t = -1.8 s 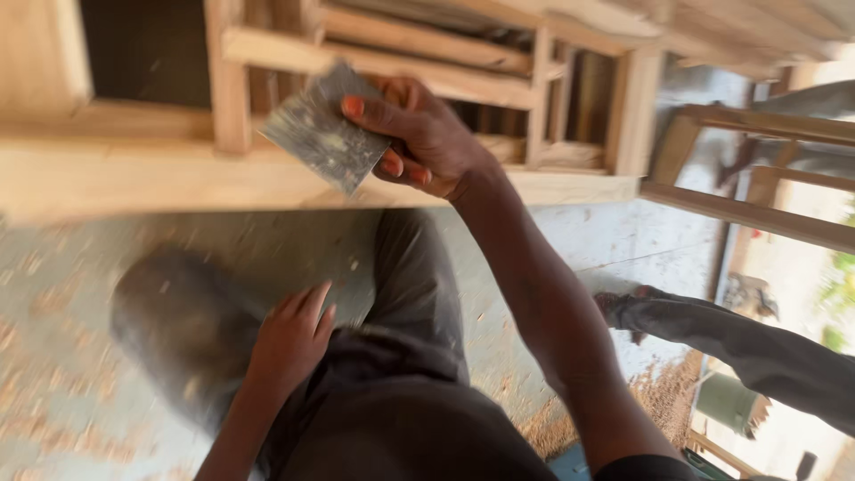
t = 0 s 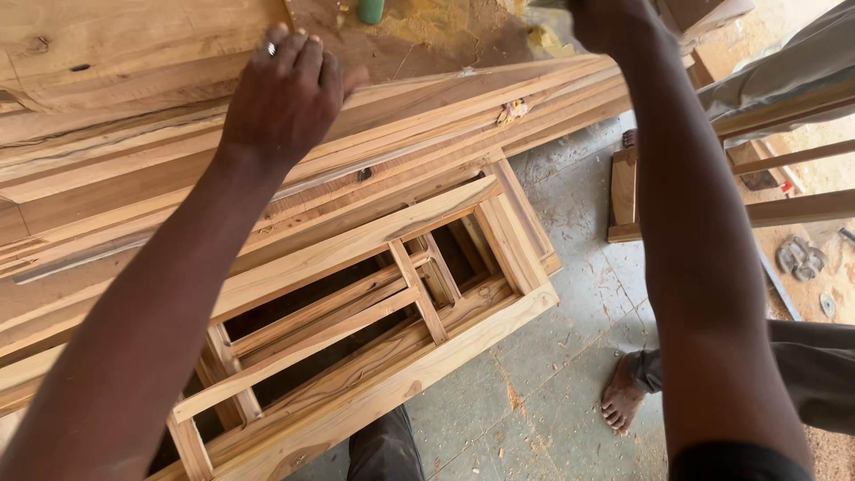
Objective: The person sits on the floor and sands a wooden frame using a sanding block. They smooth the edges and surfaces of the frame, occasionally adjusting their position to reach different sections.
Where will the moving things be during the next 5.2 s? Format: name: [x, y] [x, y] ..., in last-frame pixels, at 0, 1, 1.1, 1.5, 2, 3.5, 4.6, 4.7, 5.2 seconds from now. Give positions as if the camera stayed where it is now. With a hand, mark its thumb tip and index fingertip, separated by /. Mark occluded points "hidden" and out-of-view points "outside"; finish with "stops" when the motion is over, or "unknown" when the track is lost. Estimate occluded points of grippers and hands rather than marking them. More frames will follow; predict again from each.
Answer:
flat grey metal putty scraper: [550, 11] [604, 247] [594, 292] [544, 223] [513, 228] hidden hidden hidden [539, 311]
wooden lattice frame: [314, 345] [314, 345] [314, 345] [315, 431] [307, 462] outside outside [285, 458] [276, 455]
right hand: [583, 7]/[573, 8] [609, 247]/[603, 234] [594, 293]/[590, 267] [554, 234]/[543, 218] [536, 232]/[509, 230] [519, 232]/[525, 207] [536, 268]/[539, 252] [545, 282]/[544, 270] [552, 332]/[540, 311]

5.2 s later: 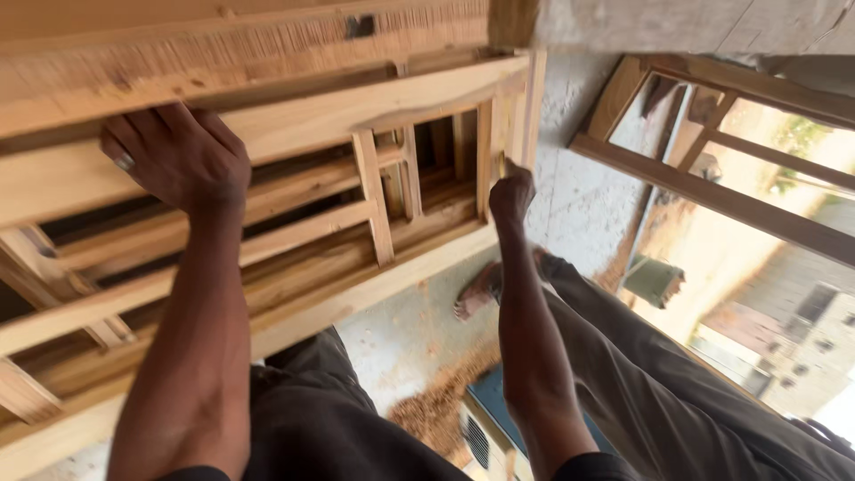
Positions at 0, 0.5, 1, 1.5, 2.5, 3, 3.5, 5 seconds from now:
flat grey metal putty scraper: [506, 167] [511, 180] [526, 199] [532, 195] [544, 186] [544, 184] [547, 183] [541, 158]
wooden lattice frame: [194, 270] [236, 266] [252, 241] [277, 242] [279, 238] [280, 234] [277, 240] [277, 245]
left hand: [184, 125]/[170, 106] [194, 113]/[174, 89] [185, 101]/[169, 89] [193, 102]/[190, 95] [179, 102]/[168, 89] [163, 98]/[144, 80] [147, 109]/[120, 97] [161, 117]/[122, 88]
right hand: [511, 192]/[507, 167] [520, 195]/[513, 173] [530, 199]/[523, 186] [554, 63]/[543, 71] [552, 194]/[541, 180] [551, 197]/[526, 189] [548, 189]/[528, 182] [548, 165]/[530, 161]

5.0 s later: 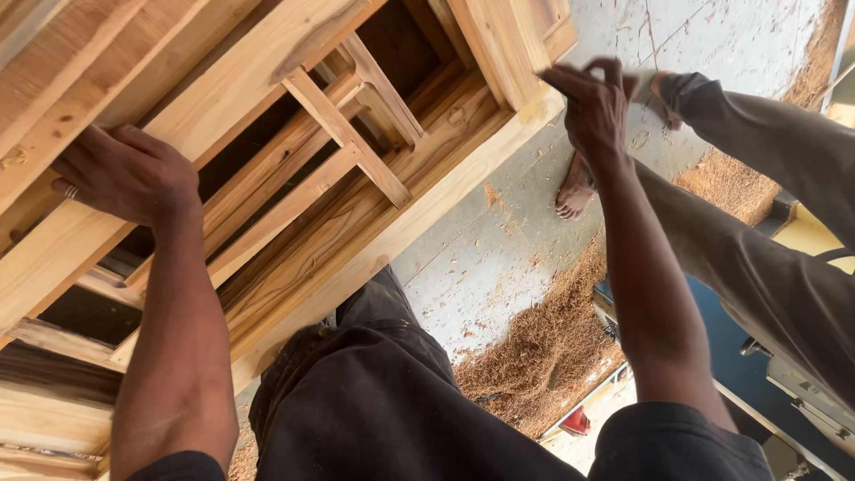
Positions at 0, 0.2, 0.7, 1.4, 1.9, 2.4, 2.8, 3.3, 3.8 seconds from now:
flat grey metal putty scraper: [558, 79] [551, 112] [552, 158] [408, 299] [369, 212] outside outside [175, 40] [240, 33]
wooden lattice frame: [247, 247] [248, 250] [237, 254] [147, 297] [147, 297] [152, 239] [186, 210] [170, 219] [157, 216]
left hand: [112, 140]/[71, 121] [110, 139]/[62, 118] [103, 124]/[54, 112] [80, 330]/[55, 311] [61, 409]/[32, 418] outside [21, 202]/outside outside outside
right hand: [569, 87]/[544, 85] [558, 114]/[533, 110] [550, 159]/[551, 142] [405, 305]/[403, 281] [373, 219]/[355, 193] [335, 6]/outside [314, 19]/outside [243, 73]/[160, 42] [281, 54]/[234, 20]

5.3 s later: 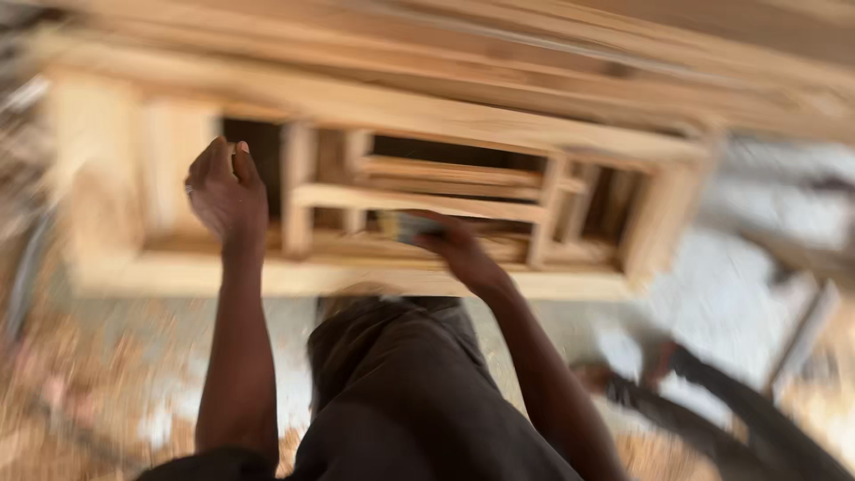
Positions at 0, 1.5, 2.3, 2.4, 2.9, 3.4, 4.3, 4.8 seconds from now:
flat grey metal putty scraper: [409, 227] [114, 155] [105, 159] [54, 137] [61, 217] [23, 153] [38, 105] outside
wooden lattice frame: [407, 203] [289, 335] [218, 340] [223, 347] [201, 333] [177, 320] [164, 333] [125, 334]
left hand: [244, 155]/[232, 151] [92, 288]/[125, 299] [71, 311]/[95, 314] [70, 309]/[98, 313] [65, 309]/[95, 316] [59, 313]/[96, 317] [59, 291]/[90, 301] [41, 294]/[78, 295]
right hand: [423, 239]/[416, 219] [114, 163]/[115, 156] [93, 159]/[112, 152] [56, 149]/[63, 135] [54, 210]/[46, 213] [18, 160]/[17, 145] [51, 125]/[60, 113] outside

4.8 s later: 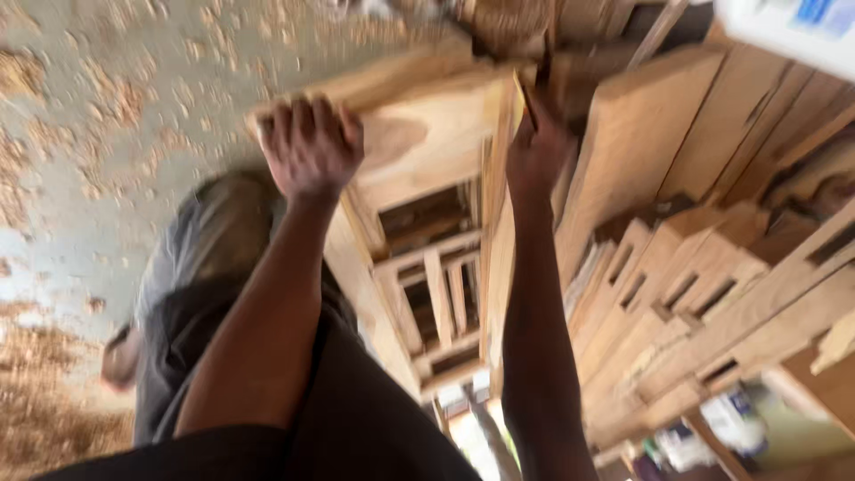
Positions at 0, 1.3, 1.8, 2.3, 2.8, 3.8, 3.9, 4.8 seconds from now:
flat grey metal putty scraper: [524, 102] [514, 25] [509, 221] [316, 243] [314, 242] [412, 293] [412, 295] [307, 204]
wooden lattice frame: [436, 283] [393, 314] [380, 378] [381, 381] [384, 350] [378, 374] [378, 374] [409, 330]
left hand: [333, 117]/[316, 129] [309, 114]/[292, 132] [281, 181]/[232, 159] [329, 302]/[279, 267] [320, 295]/[286, 260] [226, 222]/[177, 210] [294, 251]/[223, 214] [271, 241]/[292, 246]
right hand: [523, 114]/[521, 96] [521, 46]/[532, 31] [512, 221]/[516, 210] [311, 256]/[315, 232] [291, 249]/[293, 213] [425, 293]/[422, 276] [422, 294]/[421, 277] [308, 222]/[304, 191]

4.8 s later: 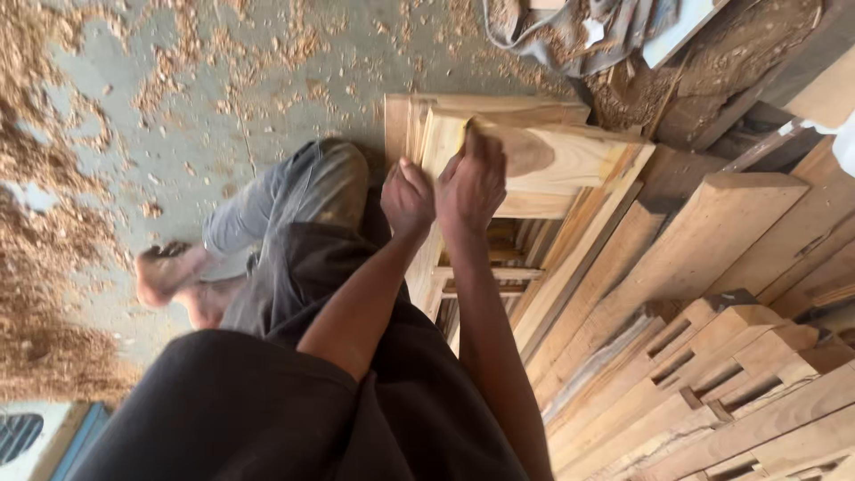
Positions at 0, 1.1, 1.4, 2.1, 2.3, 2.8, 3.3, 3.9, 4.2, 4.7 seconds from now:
flat grey metal putty scraper: [468, 135] [496, 112] [508, 144] [488, 138] [503, 167] [525, 177] [524, 139] [573, 127] [486, 118] [486, 129]
wooden lattice frame: [486, 287] [494, 258] [489, 263] stops
left hand: [405, 158]/[414, 170] [433, 127]/[440, 141] [431, 126]/[438, 140] [418, 132]/[427, 140] [421, 129]/[427, 138] [423, 128]/[423, 135] [423, 133]/[428, 146] [423, 143]/[427, 156] [423, 144]/[429, 157] [421, 141]/[425, 150]
right hand: [461, 153]/[470, 122] [506, 138]/[481, 125] [521, 146]/[502, 131] [483, 164]/[482, 136] [516, 177]/[512, 146] [534, 163]/[528, 161] [517, 165]/[508, 130] [563, 135]/[572, 119] [484, 133]/[493, 102] [484, 156]/[464, 133]

